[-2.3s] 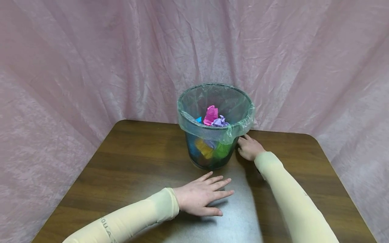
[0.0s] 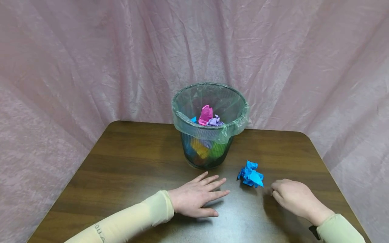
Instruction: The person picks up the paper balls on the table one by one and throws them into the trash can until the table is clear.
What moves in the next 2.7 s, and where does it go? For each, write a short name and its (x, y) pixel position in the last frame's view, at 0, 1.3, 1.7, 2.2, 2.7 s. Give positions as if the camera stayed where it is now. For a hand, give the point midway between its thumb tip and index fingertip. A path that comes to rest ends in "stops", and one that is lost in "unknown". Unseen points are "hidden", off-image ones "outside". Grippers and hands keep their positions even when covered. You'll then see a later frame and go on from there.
crumpled blue paper ball: (250, 175) (247, 177) (257, 178) (268, 172) (279, 157)
right hand: (270, 191) (243, 176) (253, 180) (260, 174) (270, 159)

